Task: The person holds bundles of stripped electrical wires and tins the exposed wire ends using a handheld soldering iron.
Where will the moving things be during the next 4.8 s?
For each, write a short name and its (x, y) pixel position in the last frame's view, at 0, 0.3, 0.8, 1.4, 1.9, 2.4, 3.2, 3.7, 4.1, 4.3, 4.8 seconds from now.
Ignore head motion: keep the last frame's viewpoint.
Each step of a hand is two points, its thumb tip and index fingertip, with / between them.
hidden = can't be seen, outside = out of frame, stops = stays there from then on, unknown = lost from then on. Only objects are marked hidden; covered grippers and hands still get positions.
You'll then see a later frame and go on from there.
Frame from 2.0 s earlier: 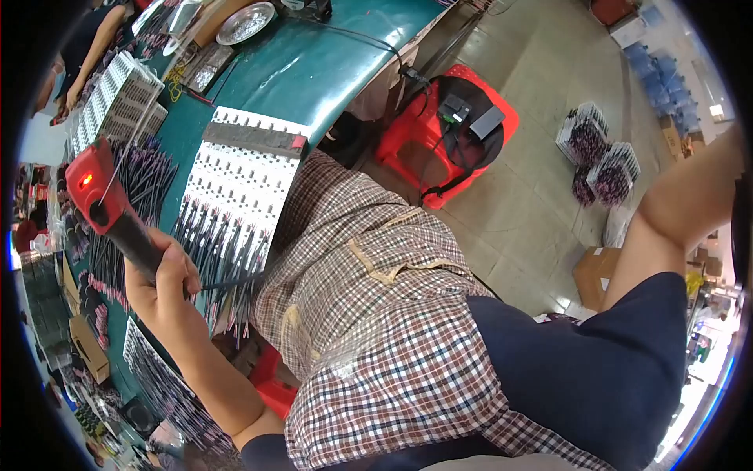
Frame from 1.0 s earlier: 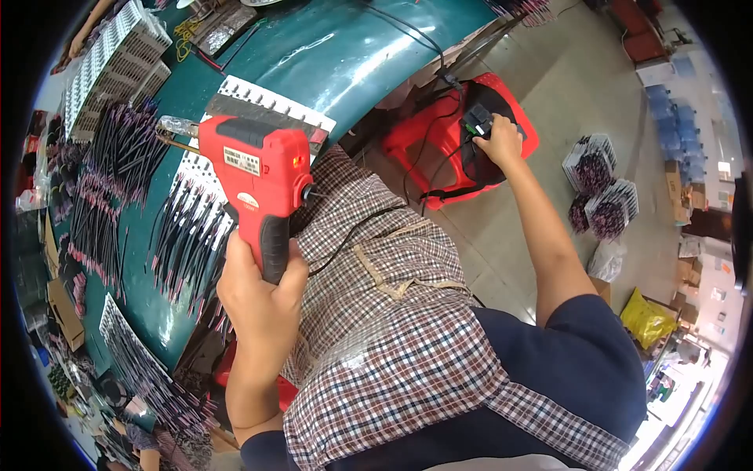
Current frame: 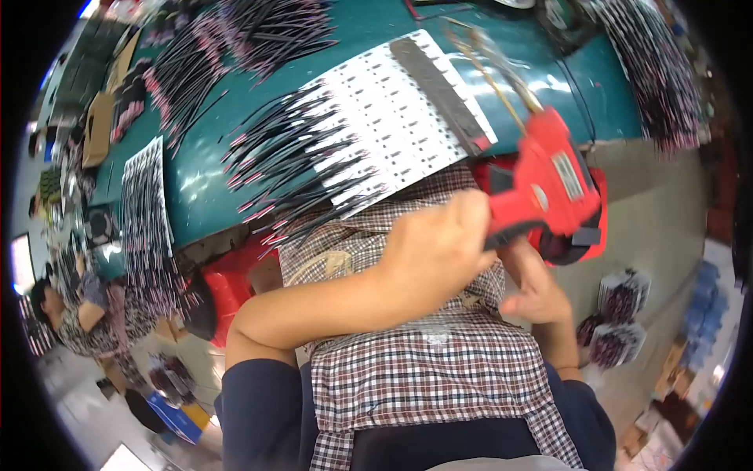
red soldering gun: (551, 179) (561, 202) (511, 233) (513, 219) (516, 219) (525, 221) (562, 182) (506, 137) (494, 131) (490, 129) (503, 116)
bundle of black wires with blue and brown ends: hidden hidden hidden outside (216, 54) (225, 50) (271, 66) (306, 80) (319, 87) (320, 87) (327, 82)
left hand: (486, 252)/(470, 218) (436, 228)/(425, 184) (281, 40)/(288, 14) (237, 4)/(236, 3) (200, 24)/(201, 18) (217, 24)/(227, 23) outside (321, 85)/(309, 78) (329, 91)/(313, 82) stops
right hand: (498, 308)/(486, 214) (512, 210)/(508, 139) (474, 270)/(513, 199) (487, 268)/(520, 188) (487, 265)/(523, 187) (472, 264)/(500, 192) (508, 235)/(507, 160) (449, 188)/(446, 174) (439, 179)/(442, 160) (436, 176)/(442, 159) (448, 163)/(458, 157)

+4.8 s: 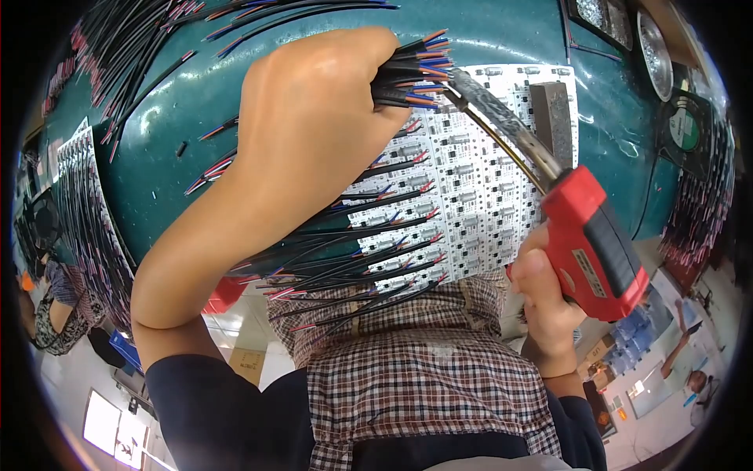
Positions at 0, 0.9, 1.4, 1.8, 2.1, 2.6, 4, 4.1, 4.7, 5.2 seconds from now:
red soldering gun: (587, 238) (597, 253) (599, 252) (592, 260) (575, 260) (566, 254) (570, 267) (568, 267) (571, 271) (581, 272)
bundle of black wires with blue and brown ends: (398, 77) (403, 66) (376, 37) (381, 84) (391, 105) (392, 111) (394, 108) (394, 109) (401, 109) (376, 84)
left hand: (394, 85)/(379, 66) (404, 86)/(384, 60) (389, 48)/(377, 39) (387, 87)/(374, 66) (403, 113)/(383, 92) (393, 113)/(378, 98) (401, 115)/(378, 100) (402, 116)/(379, 100) (408, 121)/(384, 101) (371, 89)/(383, 62)
right hand: (517, 255)/(524, 240) (525, 264)/(534, 249) (534, 262)/(547, 233) (531, 271)/(544, 241) (504, 279)/(514, 252) (499, 275)/(509, 252) (502, 279)/(512, 260) (500, 280)/(509, 262) (502, 283)/(514, 264) (522, 277)/(532, 260)

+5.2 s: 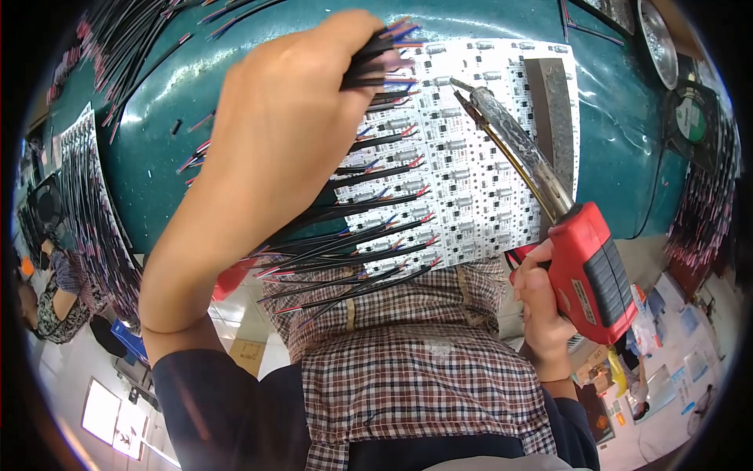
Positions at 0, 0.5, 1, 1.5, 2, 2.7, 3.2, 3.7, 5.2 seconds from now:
red soldering gun: (587, 267) (567, 278) (556, 269) (562, 276) (555, 276) (580, 285) (557, 289) (545, 279) (560, 292)
bundle of black wires with blue and brown ends: (367, 61) (375, 119) (387, 129) (388, 123) (389, 118) (349, 75) (381, 150) (383, 151) (370, 132)
left hand: (362, 66)/(375, 40) (389, 116)/(372, 101) (400, 122)/(375, 113) (401, 120)/(380, 109) (404, 122)/(383, 107) (363, 78)/(365, 62) (403, 147)/(384, 138) (400, 147)/(378, 140) (364, 126)/(376, 110)
right hand: (524, 270)/(535, 253) (500, 286)/(509, 265) (494, 280)/(501, 262) (500, 284)/(508, 264) (493, 289)/(500, 270) (524, 285)/(525, 282) (495, 298)/(503, 277) (486, 292)/(494, 269) (498, 297)/(504, 282)

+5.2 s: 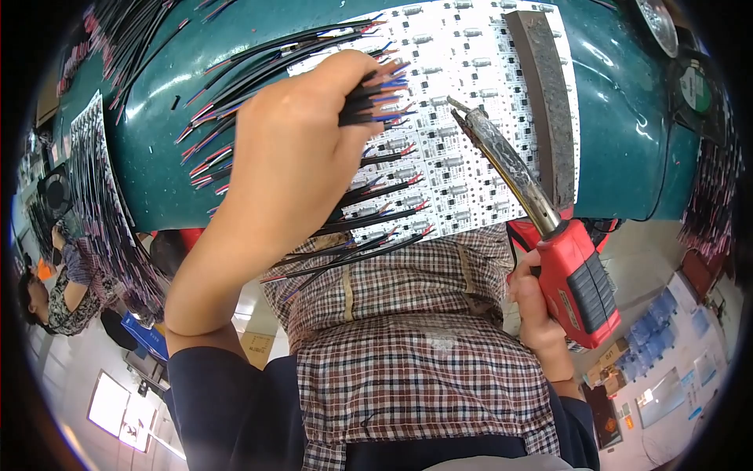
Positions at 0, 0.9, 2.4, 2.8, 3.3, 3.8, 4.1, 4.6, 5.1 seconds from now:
red soldering gun: (574, 278) (548, 286) (560, 292) (565, 300) (542, 295) (538, 293) (544, 298) (537, 295) (552, 297)
bundle of black wires with blue and brown ends: (362, 99) (381, 149) (378, 133) (331, 129) (387, 173) (389, 171) (389, 167) (392, 162) (383, 154)
left hand: (356, 93)/(368, 77) (397, 141)/(375, 138) (396, 143)/(378, 130) (351, 103)/(355, 72) (402, 167)/(381, 162) (407, 163)/(384, 163) (405, 163)/(383, 161) (404, 163)/(388, 161) (398, 170)/(388, 151)
right hand: (507, 283)/(514, 267) (488, 291)/(497, 272) (497, 297)/(509, 271) (501, 301)/(512, 280) (491, 296)/(498, 283) (490, 295)/(500, 278) (489, 297)/(500, 283) (491, 295)/(498, 280) (493, 300)/(504, 276)

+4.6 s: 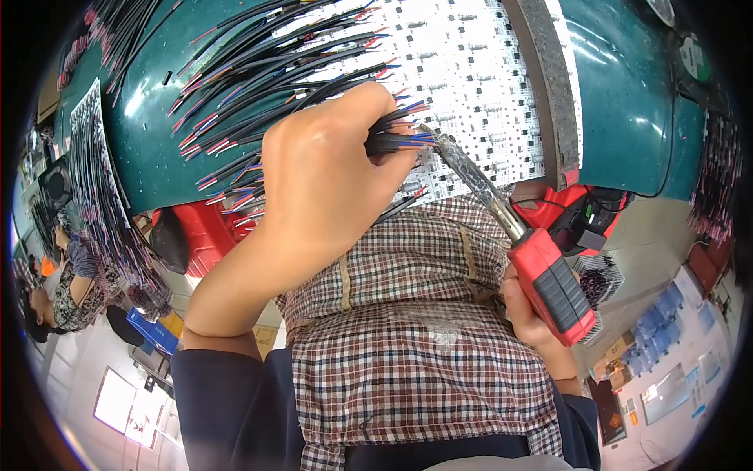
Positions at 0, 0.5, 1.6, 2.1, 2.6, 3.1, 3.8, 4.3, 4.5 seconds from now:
red soldering gun: (547, 281) (563, 284) (544, 284) (550, 290) (543, 287) (563, 291) (551, 298) (542, 291) (550, 296)
bundle of black wires with blue and brown ends: (387, 133) (377, 124) (383, 167) (385, 163) (387, 160) (378, 142) (392, 186) stops
left hand: (400, 134)/(382, 131) (393, 141)/(382, 121) (397, 154)/(382, 149) (403, 160)/(382, 146) (403, 161)/(389, 143) (387, 151)/(379, 135) (410, 172)/(396, 171) stops
right hand: (497, 281)/(506, 264) (500, 287)/(512, 261) (496, 282)/(506, 271) (497, 290)/(508, 272) (499, 285)/(507, 274) (502, 293)/(513, 271) (503, 298)/(513, 277) (496, 289)/(505, 282) (499, 294)/(508, 284)

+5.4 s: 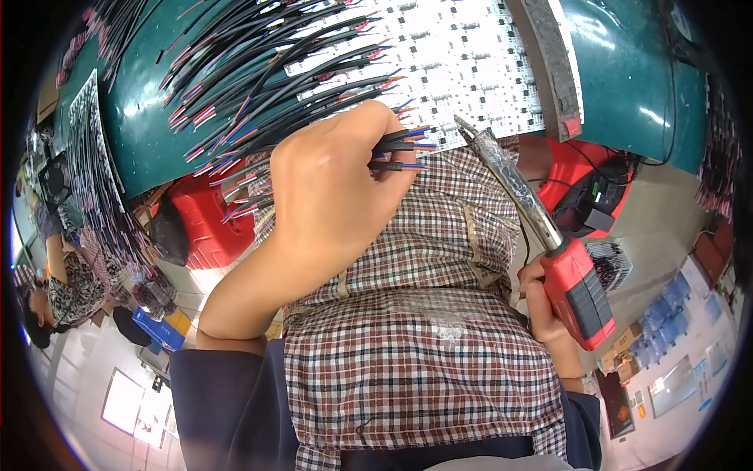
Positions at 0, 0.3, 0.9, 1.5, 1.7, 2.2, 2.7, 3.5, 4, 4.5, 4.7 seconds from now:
red soldering gun: (575, 288) (600, 274) (629, 269) (655, 257) (654, 254) (656, 245) (660, 237) (723, 251) (606, 59) (649, 80) (644, 96)
bundle of black wires with red and white ends: hidden hidden hidden hidden hidden (110, 19) (128, 21) hidden (418, 22) (336, 95) (287, 139)
white circuit board panel: (428, 34) (428, 34) (428, 34) (428, 34) (428, 34) (428, 34) (428, 34) (428, 34) (428, 34) (451, 47) (407, 76)
dark flat metal bar: (546, 39) (546, 39) (546, 39) (546, 39) (546, 39) (546, 39) (546, 39) (546, 39) (546, 39) (611, 25) (614, 49)
left hand: (406, 145)/(388, 143) (371, 156)/(388, 129) unknown
right hand: (514, 289)/(525, 267) (542, 276)/(550, 249) (580, 263)/(586, 244) (607, 252)/(612, 227) (605, 250)/(610, 223) (608, 239)/(616, 214) (604, 230)/(614, 202) (682, 233)/(677, 201) (565, 82)/(635, 53) (587, 74)/(658, 60) (590, 94)/(658, 83)

